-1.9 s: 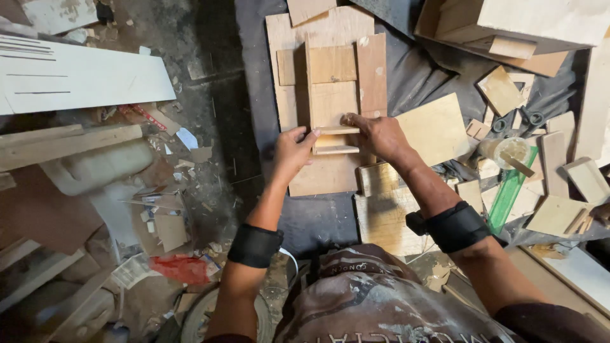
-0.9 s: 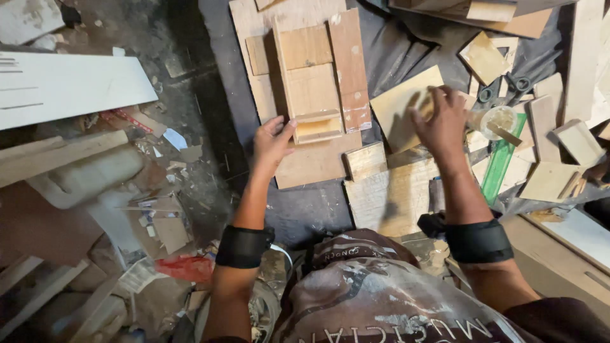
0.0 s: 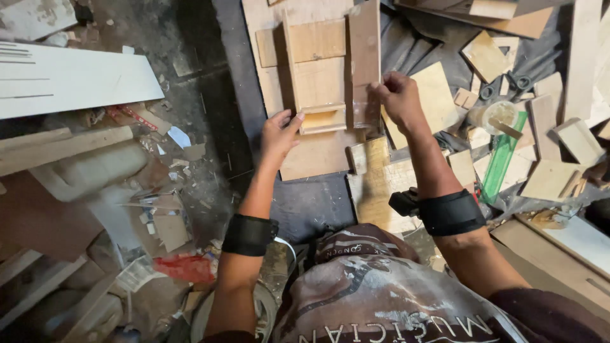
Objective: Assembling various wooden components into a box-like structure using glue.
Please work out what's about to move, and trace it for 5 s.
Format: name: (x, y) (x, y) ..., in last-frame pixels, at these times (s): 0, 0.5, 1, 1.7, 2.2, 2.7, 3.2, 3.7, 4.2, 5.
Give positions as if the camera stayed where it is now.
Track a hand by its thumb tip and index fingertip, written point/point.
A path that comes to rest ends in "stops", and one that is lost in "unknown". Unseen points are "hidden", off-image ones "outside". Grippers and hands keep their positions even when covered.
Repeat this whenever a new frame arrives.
long reddish plywood strip: (365, 65) (399, 104) (519, 105) (530, 91) (505, 97) (475, 94) (317, 86) (310, 94) (306, 98) (300, 97)
wooden glue stick: (506, 129) (506, 129) (543, 125) (578, 171) (534, 159) (498, 154) (423, 128) (367, 113) (364, 115) (366, 132)
left hand: (302, 116)/(290, 111) (389, 126)/(390, 125) (494, 110)/(499, 108) (498, 103)/(502, 105) (479, 106)/(484, 106) (457, 102)/(463, 102) (313, 102)/(318, 96) (304, 104)/(312, 101) (304, 106)/(311, 104) (298, 107)/(306, 102)
right hand: (373, 85)/(376, 90) (409, 128)/(405, 130) (540, 126)/(538, 125) (609, 188)/(602, 180) (561, 189)/(562, 182) (534, 184)/(531, 176) (446, 145)/(438, 139) (382, 127)/(379, 119) (375, 135)/(373, 125) (380, 150)/(376, 141)

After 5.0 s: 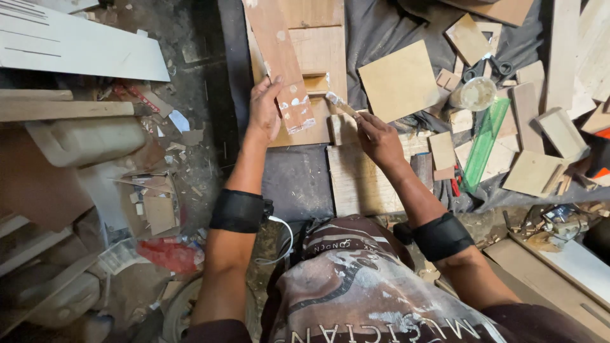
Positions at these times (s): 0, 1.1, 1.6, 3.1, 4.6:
long reddish plywood strip: (279, 63) (315, 44) (321, 42) (331, 36) (330, 39)
wooden glue stick: (347, 109) (372, 131) (457, 119) (487, 113) (487, 113)
left hand: (280, 78)/(288, 74) (315, 57)/(323, 61) (321, 55)/(328, 60) (280, 91)/(274, 83) (286, 95)/(282, 90)
right hand: (359, 126)/(355, 115) (401, 156)/(400, 144) (486, 144)/(482, 138) (339, 82)/(344, 87) (332, 83)/(328, 85)

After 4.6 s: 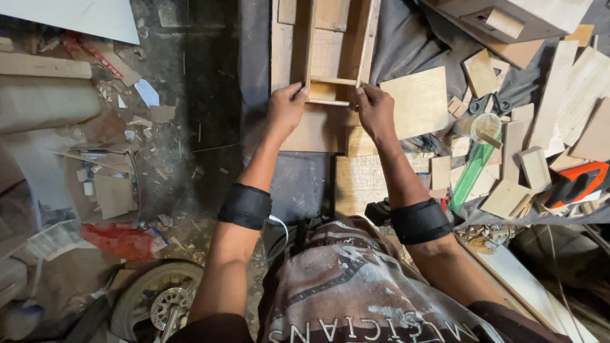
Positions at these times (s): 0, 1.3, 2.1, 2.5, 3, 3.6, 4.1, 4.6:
left hand: (307, 88)/(300, 82) (338, 105)/(339, 107) (339, 107)/(339, 109) (340, 106)/(339, 109) (341, 105)/(342, 105) (348, 116)/(363, 95) (348, 117)/(364, 96) (351, 103)/(363, 93)
right hand: (359, 86)/(352, 86) (351, 114)/(361, 88) (356, 116)/(356, 94) (359, 116)/(359, 90) (360, 117)/(362, 100) (350, 130)/(363, 108) (354, 133)/(368, 111) (391, 135)/(403, 117)

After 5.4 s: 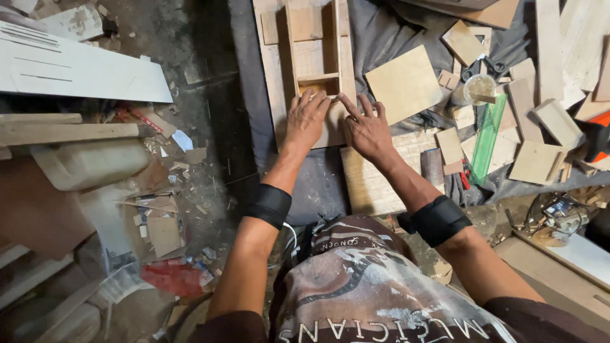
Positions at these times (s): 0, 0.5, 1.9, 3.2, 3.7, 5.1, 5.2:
left hand: (319, 111)/(327, 98) (289, 94)/(284, 87) (302, 95)/(298, 93) (308, 81)/(297, 99) (308, 81)/(299, 97) (330, 82)/(327, 71) (330, 85)/(327, 69)
right hand: (345, 126)/(347, 124) (361, 93)/(358, 83) (347, 87)/(346, 85) (339, 75)/(339, 90) (339, 77)/(339, 91) (345, 87)/(346, 76) (346, 88)/(346, 77)

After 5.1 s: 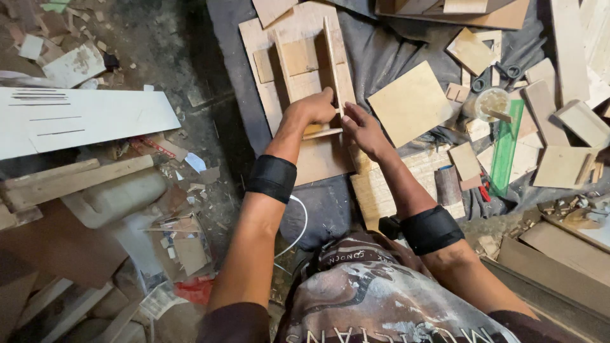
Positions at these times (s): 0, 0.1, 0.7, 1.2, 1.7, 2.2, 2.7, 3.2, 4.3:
left hand: (329, 111)/(326, 99) (329, 115)/(325, 97) (325, 125)/(321, 106) (324, 127)/(319, 114) (318, 124)/(315, 106) (320, 126)/(316, 112) (334, 117)/(332, 114) (333, 124)/(327, 122) (296, 125)/(293, 120)

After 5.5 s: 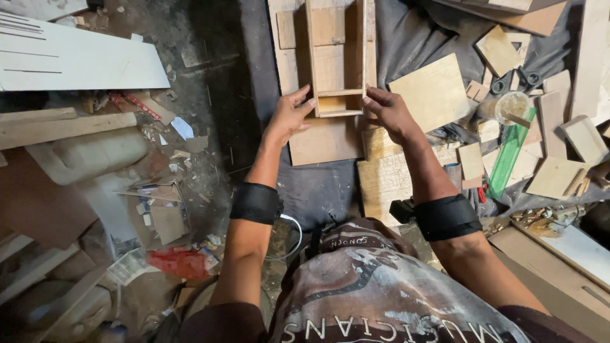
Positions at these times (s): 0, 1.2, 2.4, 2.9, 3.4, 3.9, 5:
long reddish plywood strip: (363, 50) (364, 47) (357, 24) (357, 28) (358, 27) (357, 30) (358, 34)
left hand: (315, 101)/(308, 85) (316, 115)/(309, 91) (297, 76)/(296, 68) (314, 73)/(305, 55) (314, 73)/(305, 55) (313, 74)/(305, 57) (309, 77)/(302, 58)
right hand: (366, 98)/(362, 88) (356, 110)/(359, 96) (381, 82)/(378, 72) (362, 69)/(361, 52) (359, 71)/(358, 53) (358, 71)/(359, 54) (372, 72)/(367, 61)

